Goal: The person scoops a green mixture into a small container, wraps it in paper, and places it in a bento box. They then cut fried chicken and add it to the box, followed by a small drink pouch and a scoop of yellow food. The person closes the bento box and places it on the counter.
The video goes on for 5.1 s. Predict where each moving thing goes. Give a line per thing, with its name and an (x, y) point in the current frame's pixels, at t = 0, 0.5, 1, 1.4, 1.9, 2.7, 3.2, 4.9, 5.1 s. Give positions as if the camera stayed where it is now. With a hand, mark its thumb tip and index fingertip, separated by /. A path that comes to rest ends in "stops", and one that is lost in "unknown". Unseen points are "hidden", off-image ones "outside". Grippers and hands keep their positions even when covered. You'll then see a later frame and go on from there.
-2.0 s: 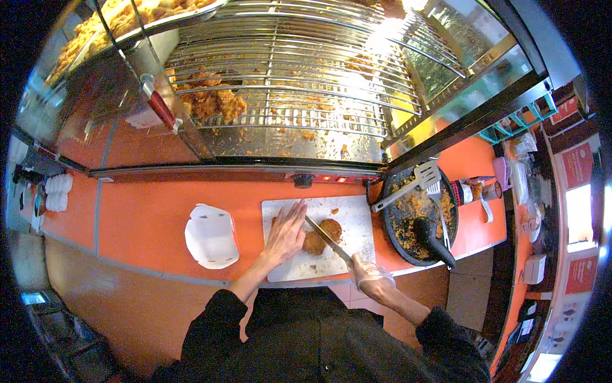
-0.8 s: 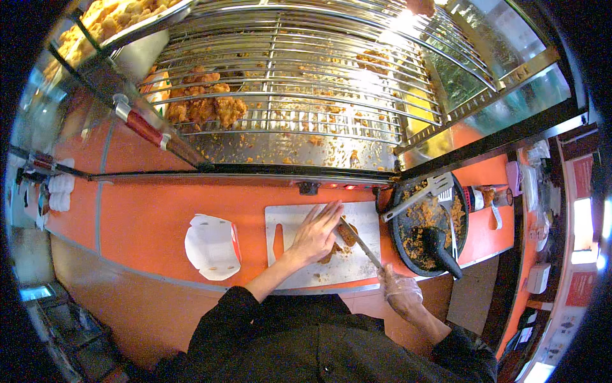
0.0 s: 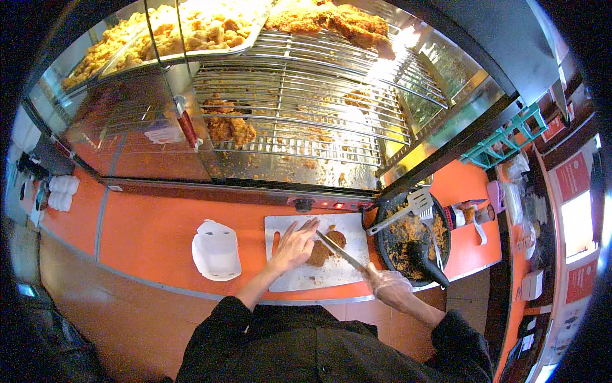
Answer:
red-handled knife: (354, 262) (340, 267) (339, 268) (337, 271) (373, 281) (338, 297) (334, 289) (354, 283) (364, 264)
white cutting board: (318, 252) (318, 252) (318, 252) (318, 252) (322, 259) (315, 264) stops
left hand: (309, 242)/(315, 223) (300, 255)/(303, 235) (293, 261)/(294, 238) (287, 255)/(293, 237) (275, 252)/(271, 236) (308, 256)/(314, 235) (327, 248)/(337, 237) (291, 259)/(296, 240) (244, 289)/(243, 265)
right hand: (368, 277)/(371, 269) (357, 282)/(356, 273) (355, 273)/(364, 286) (349, 286)/(353, 278) (373, 303)/(381, 300) (347, 311)/(354, 304) (337, 311)/(342, 307) (353, 290)/(355, 285) (364, 277)/(372, 266)

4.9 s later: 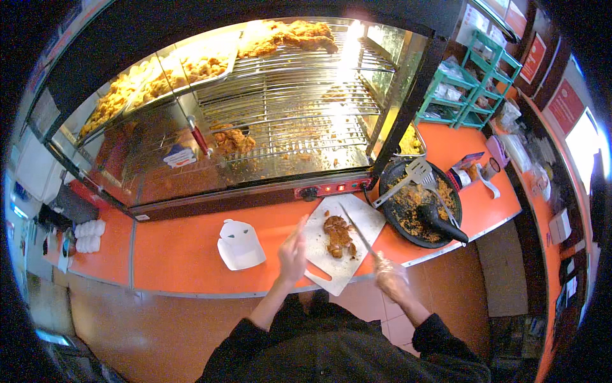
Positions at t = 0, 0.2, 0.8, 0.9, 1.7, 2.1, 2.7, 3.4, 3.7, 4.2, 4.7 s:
red-handled knife: (367, 246) (374, 228) (357, 229) (357, 229) (357, 229) (357, 229) (357, 229) (357, 229) (357, 229) hidden hidden
sliced fried chicken piece: (338, 237) (338, 237) (340, 234) (338, 232) (242, 244) (242, 244) (242, 244) (244, 245) (226, 258) (131, 325) (77, 324)
small colorful takeout carton with white inside: (240, 245) (240, 245) (240, 245) (240, 245) (240, 245) (240, 245) (240, 245) (237, 241) (215, 257) (120, 325) (69, 322)
sliding glass door with red handle: (153, 139) (153, 139) (153, 139) (153, 139) (153, 139) (153, 139) (153, 139) (230, 130) (283, 123) (207, 136) hidden
left hand: (305, 235)/(306, 220) (266, 267)/(263, 247) (215, 275)/(199, 264) (219, 273)/(203, 263) (276, 264)/(236, 270) (286, 258)/(253, 268) (305, 218)/(330, 206) (272, 248)/(236, 258) (251, 264)/(220, 267) (152, 324)/(136, 335) (84, 319)/(81, 335)
right hand: (375, 263)/(377, 258) (382, 248)/(388, 236) (331, 240)/(333, 233) (332, 232)/(334, 228) (248, 239)/(245, 225) (339, 217)/(345, 194) (310, 246)/(301, 232) (318, 128)/(308, 119) (384, 123)/(375, 117) (187, 197)/(179, 191) (78, 237)/(76, 236)

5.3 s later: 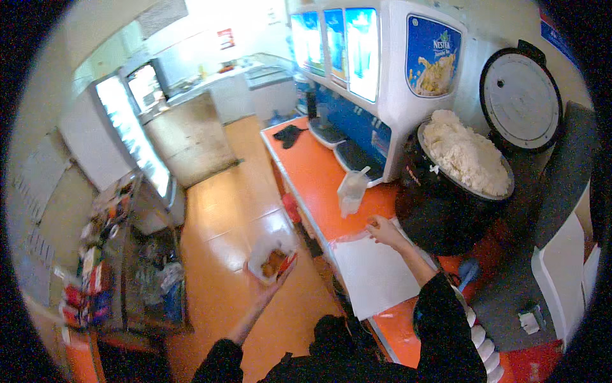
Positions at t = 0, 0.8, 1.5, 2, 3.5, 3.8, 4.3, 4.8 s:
sliced fried chicken piece: (275, 262) (313, 175) stops
small colorful takeout carton with white inside: (273, 259) (313, 164) stops
clear plastic pitcher with lid: (352, 193) (350, 200) (321, 160) (296, 125) (280, 136) (286, 136) (303, 129) (348, 193)
small white plastic spoon: (363, 172) hidden hidden hidden (331, 176) (335, 165) (338, 151) hidden
left hand: (285, 272)/(255, 250) (341, 234)/(339, 237) (309, 175)/(303, 187) (283, 145)/(276, 155) (266, 148)/(264, 160) (273, 145)/(269, 156) (295, 136)/(292, 149) (335, 213)/(340, 220)
right hand: (366, 226)/(367, 222) (381, 219)/(382, 212) (346, 213)/(348, 205) (308, 178)/(309, 179) (344, 182)/(348, 186) (349, 172)/(350, 178) (351, 159)/(351, 161) (326, 307)/(331, 306)

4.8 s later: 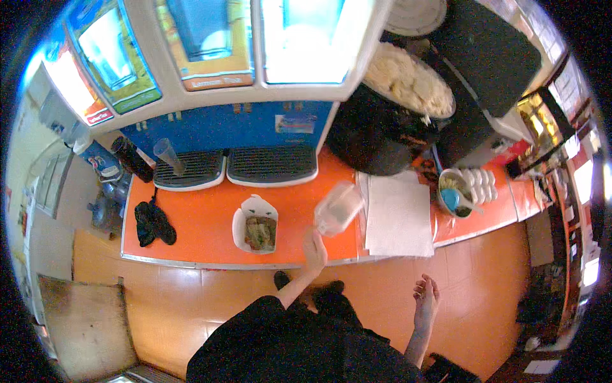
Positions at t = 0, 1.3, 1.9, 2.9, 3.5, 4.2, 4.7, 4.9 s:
sliced fried chicken piece: (259, 234) (522, 234) hidden hidden hidden hidden hidden hidden
small colorful takeout carton with white inside: (255, 226) (526, 231) (553, 234) (561, 199) (551, 196) stops
left hand: (316, 232)/(322, 230) (513, 238)/(515, 225) (543, 245)/(543, 229) (558, 202)/(556, 202) (548, 200)/(548, 199) stops
right hand: (429, 281)/(423, 276) (517, 288)/(515, 288) (542, 244)/(552, 238) (559, 207)/(558, 200) (550, 201)/(549, 199) stops

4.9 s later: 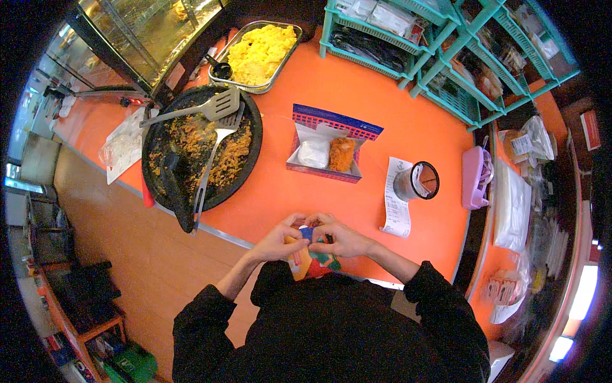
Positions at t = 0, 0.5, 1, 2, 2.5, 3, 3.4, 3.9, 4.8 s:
small colorful takeout carton with white inside: (311, 253) (315, 253) (315, 254) (316, 254) (315, 255) (314, 257) (316, 250) (321, 203) (321, 203)
left hand: (307, 245)/(306, 247) (315, 248)/(316, 243) (314, 249)/(310, 248) (311, 249)/(310, 248) (309, 248)/(304, 248) (310, 250)/(309, 249) (309, 240)/(309, 235) (279, 210)/(275, 203) (350, 201)/(335, 197)
right hand: (312, 250)/(317, 246) (325, 256)/(325, 247) (318, 257)/(323, 249) (317, 263)/(327, 250) (312, 262)/(324, 251) (311, 259)/(318, 250) (311, 248)/(313, 237) (431, 178)/(422, 177) (457, 113)/(455, 105)

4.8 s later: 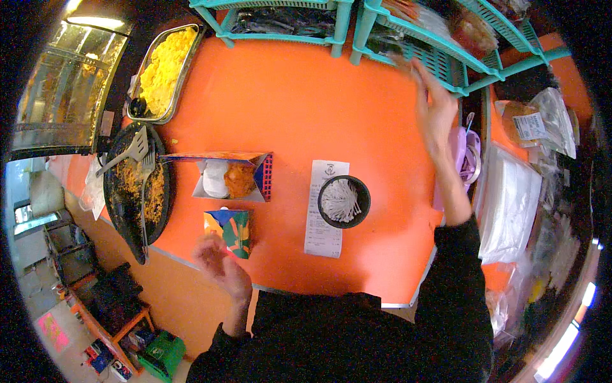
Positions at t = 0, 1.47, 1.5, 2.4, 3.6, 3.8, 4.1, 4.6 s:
small clear pouch of green sauce: hidden (324, 264) (324, 263) (286, 271) (225, 180) (217, 165) stops
small black scoop: (137, 106) (137, 106) (137, 106) (137, 106) (137, 106) (130, 103) (156, 97) (174, 94)
left hand: (225, 251)/(215, 244) (316, 265)/(319, 241) (315, 265)/(319, 241) (278, 267)/(277, 251) (223, 179)/(221, 161) (218, 177)/(219, 166) (203, 165)/(199, 147) (206, 128)/(186, 112)
right hand: (416, 82)/(414, 69) (329, 226)/(331, 234) (330, 225)/(331, 233) (287, 263)/(280, 252) (199, 176)/(194, 169) (143, 108)/(135, 109) (155, 84)/(157, 81) (184, 89)/(184, 85)

